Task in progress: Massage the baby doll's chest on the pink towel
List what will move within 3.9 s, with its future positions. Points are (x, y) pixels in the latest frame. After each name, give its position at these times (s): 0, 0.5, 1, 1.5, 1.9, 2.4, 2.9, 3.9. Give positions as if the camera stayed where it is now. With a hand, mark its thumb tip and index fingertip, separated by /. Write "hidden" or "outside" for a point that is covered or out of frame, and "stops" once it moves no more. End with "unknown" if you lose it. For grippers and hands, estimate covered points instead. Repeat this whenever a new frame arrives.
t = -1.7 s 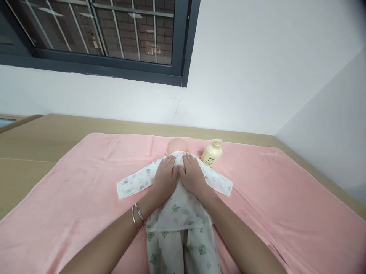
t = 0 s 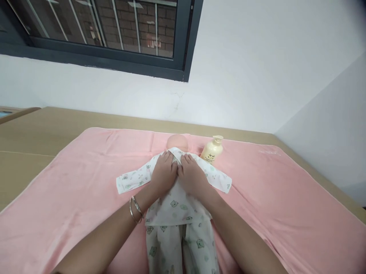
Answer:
left hand: (174, 163)/(177, 157) (176, 164)/(178, 154) (174, 164)/(172, 154) (171, 164)/(172, 155) (172, 163)/(173, 155) (172, 164)/(173, 155) (175, 159)/(176, 150) (200, 136)/(206, 135)
right hand: (180, 165)/(181, 155) (182, 159)/(183, 152) (181, 163)/(177, 161) (182, 161)/(181, 150) (183, 160)/(184, 147) (180, 162)/(180, 151) (183, 180)/(178, 162) (210, 138)/(213, 133)

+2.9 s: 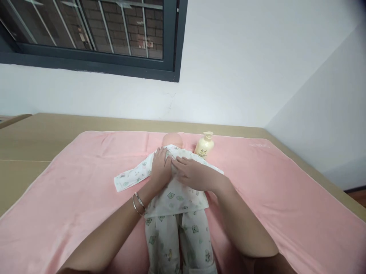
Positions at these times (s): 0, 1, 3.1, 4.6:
left hand: (169, 156)/(169, 148) (191, 133)/(197, 132) unknown
right hand: (176, 174)/(171, 158) (201, 134)/(203, 130) unknown

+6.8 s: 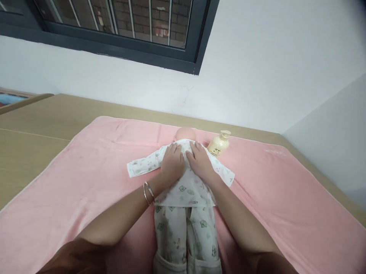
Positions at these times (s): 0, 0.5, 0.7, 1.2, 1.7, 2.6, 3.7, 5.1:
left hand: (181, 154)/(182, 147) (184, 155)/(182, 146) (184, 155)/(182, 147) (184, 155)/(182, 148) (182, 153)/(180, 147) (184, 160)/(185, 153) (186, 156)/(184, 148) (183, 152)/(182, 150)

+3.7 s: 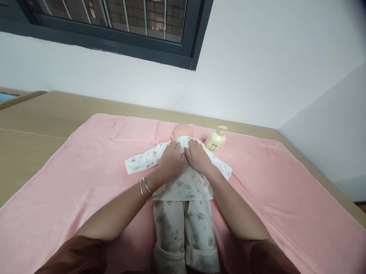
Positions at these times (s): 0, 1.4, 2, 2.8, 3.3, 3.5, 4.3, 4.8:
left hand: (183, 152)/(181, 144) (180, 148)/(179, 146) (182, 149)/(181, 142) (179, 147)/(180, 145) (180, 148)/(179, 141) (181, 147)/(179, 141) (177, 146)/(178, 147) (180, 148)/(179, 144)
right hand: (187, 147)/(189, 141) (185, 152)/(184, 146) (187, 146)/(186, 142) (184, 150)/(183, 143) (186, 146)/(186, 140) (186, 146)/(185, 140) (183, 157)/(185, 146) (185, 155)/(185, 148)

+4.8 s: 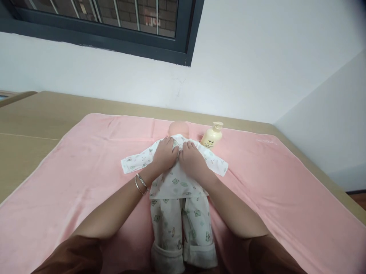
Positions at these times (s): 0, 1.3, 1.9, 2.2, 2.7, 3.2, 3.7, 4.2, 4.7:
right hand: (181, 153)/(181, 146) (182, 148)/(180, 143) (182, 152)/(180, 144) (183, 145)/(184, 139) (181, 147)/(180, 139) (181, 147)/(182, 141) (182, 147)/(180, 135) (179, 149)/(177, 139) (179, 149)/(176, 140)

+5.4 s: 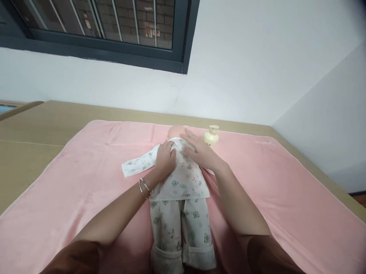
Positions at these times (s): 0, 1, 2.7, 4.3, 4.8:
left hand: (174, 150)/(177, 143) (198, 115)/(209, 117) (195, 146)/(226, 135) (167, 129)/(190, 126) (158, 124)/(196, 132)
right hand: (184, 148)/(178, 136) (207, 124)/(205, 120) (215, 145)/(216, 110) (142, 211)/(142, 167) (179, 160)/(182, 119)

